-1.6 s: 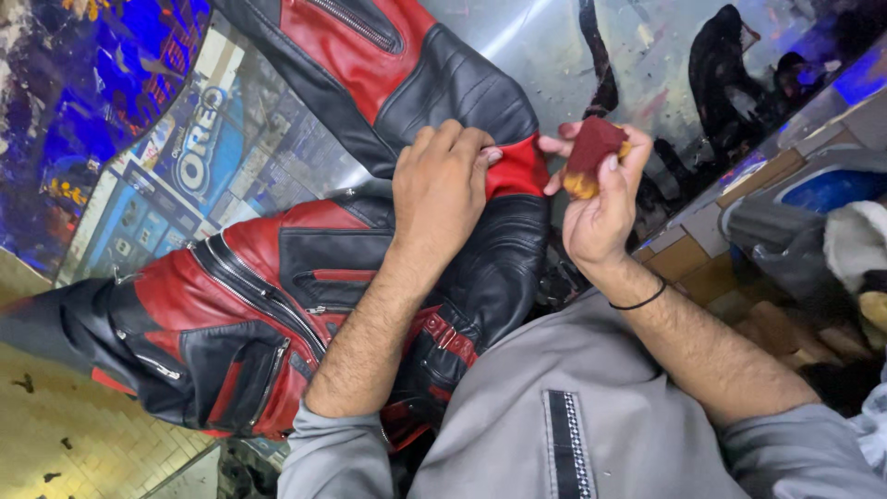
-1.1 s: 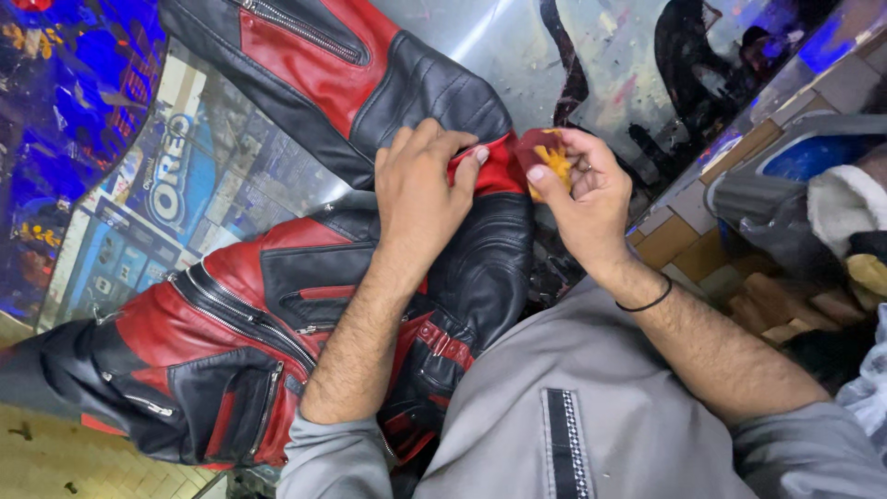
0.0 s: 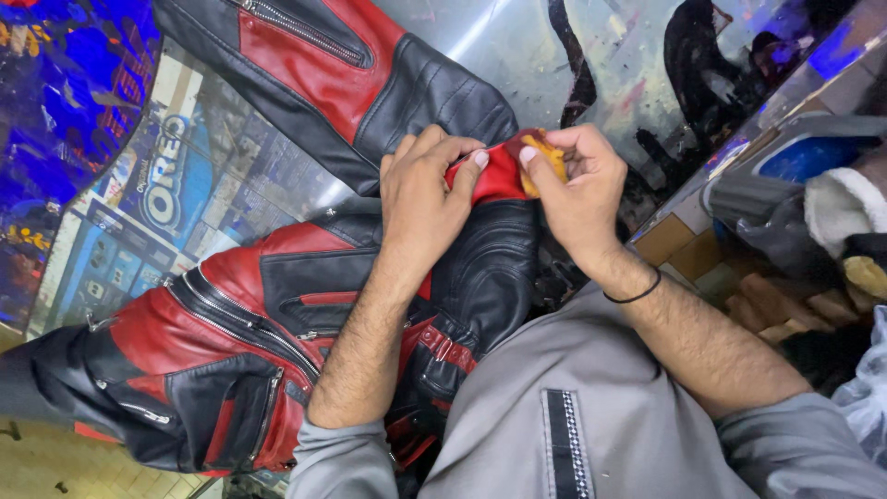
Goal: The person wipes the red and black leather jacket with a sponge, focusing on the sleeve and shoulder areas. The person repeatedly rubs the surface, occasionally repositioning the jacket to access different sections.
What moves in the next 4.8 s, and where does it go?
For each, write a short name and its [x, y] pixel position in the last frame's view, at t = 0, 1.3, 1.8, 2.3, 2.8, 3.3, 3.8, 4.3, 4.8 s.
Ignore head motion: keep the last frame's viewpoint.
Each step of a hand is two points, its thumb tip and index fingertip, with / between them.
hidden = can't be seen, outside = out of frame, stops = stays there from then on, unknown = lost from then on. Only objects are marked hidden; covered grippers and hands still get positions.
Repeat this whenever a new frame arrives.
red-stained yellow sponge: [538, 161] [523, 167] [526, 172] [512, 179] [533, 169] [533, 178] [542, 164] [529, 177] [518, 157]
left hand: [481, 158]/[479, 153] [464, 175]/[459, 162] [459, 184]/[461, 161] [447, 195]/[461, 167] [445, 193]/[460, 167] [453, 178]/[460, 167] stops
right hand: [531, 151]/[544, 144] [514, 161]/[533, 155] [511, 162]/[528, 157] [500, 169]/[516, 166] [519, 158]/[536, 154] [524, 166]/[542, 160] [531, 158]/[550, 149] [542, 175]/[533, 171] [522, 180]/[492, 174]

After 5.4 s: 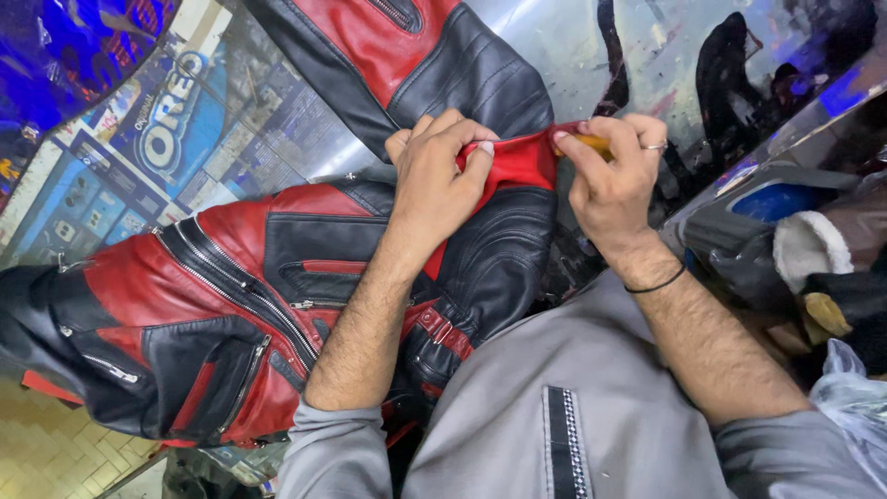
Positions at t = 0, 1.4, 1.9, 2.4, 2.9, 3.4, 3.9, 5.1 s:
red and black leather jacket: [333, 268] [323, 266] [319, 266] [306, 272] [300, 275] [300, 275] [302, 273] [345, 259]
red-stained yellow sponge: [579, 140] [529, 175] [558, 163] [510, 192] [491, 189] [491, 202] [474, 201] [570, 232]
left hand: [485, 149]/[492, 146] [481, 168]/[479, 153] [475, 174]/[473, 148] [448, 180]/[435, 130] [449, 188]/[422, 124] [449, 183]/[414, 115] [450, 182]/[415, 116] [367, 47]/outside
right hand: [577, 154]/[558, 138] [520, 165]/[534, 161] [547, 150]/[564, 147] [506, 189]/[524, 175] [483, 175]/[500, 174] [482, 185]/[499, 187] [470, 188]/[487, 188] [571, 236]/[574, 209]

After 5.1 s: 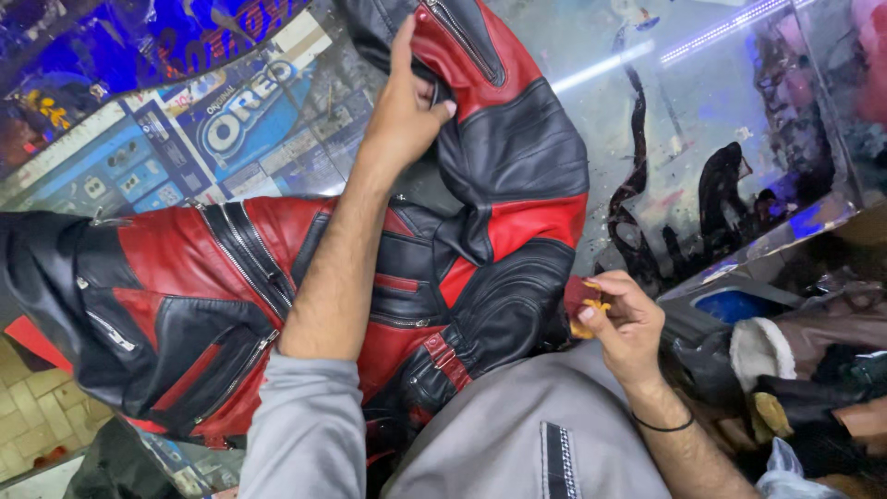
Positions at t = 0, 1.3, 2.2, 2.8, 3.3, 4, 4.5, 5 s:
red and black leather jacket: [381, 279] [367, 303] [387, 315] [400, 376] stops
red-stained yellow sponge: [585, 304] [690, 232] [690, 244] outside outside outside outside outside
left hand: [446, 108]/[404, 30] [533, 254]/[510, 209] [502, 251]/[494, 221] [522, 240]/[487, 228] outside outside [824, 170]/[796, 111] [804, 142]/[766, 109]
right hand: [585, 307]/[592, 284] [706, 234]/[716, 215] [703, 239]/[703, 217] outside outside outside outside outside

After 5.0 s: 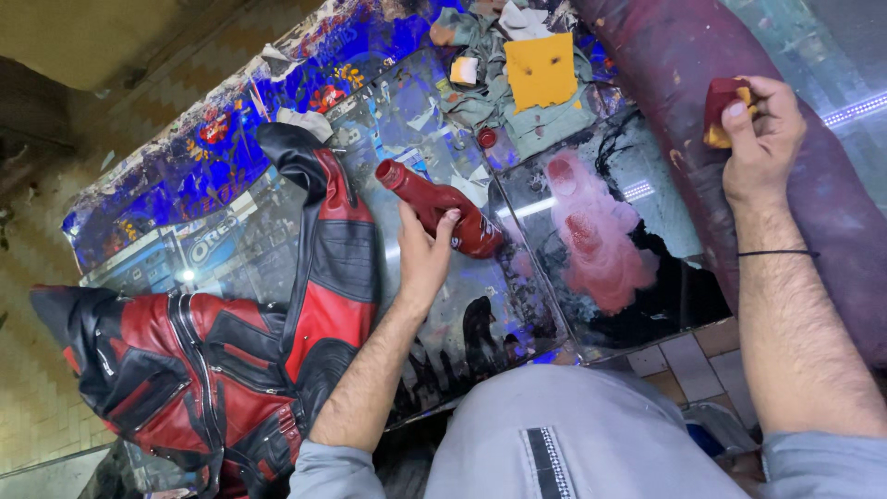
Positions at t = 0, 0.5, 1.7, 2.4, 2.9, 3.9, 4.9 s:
red-stained yellow sponge: [725, 111] [722, 117] [748, 102] [763, 101] [760, 99] [849, 44] [880, 27]
red dye bottle: [442, 211] [488, 194] [516, 158] [522, 147] [519, 144] [534, 84] [525, 89]
left hand: [455, 214]/[429, 195] [488, 217]/[470, 175] [494, 171]/[515, 140] [501, 163]/[525, 133] [502, 158]/[527, 129] [519, 99]/[545, 66] [516, 97]/[544, 60]
right hand: [732, 107]/[739, 93] [731, 111]/[740, 98] [757, 99]/[759, 84] [774, 95]/[775, 85] [771, 90]/[768, 87] [854, 43]/[873, 13] [884, 22]/outside

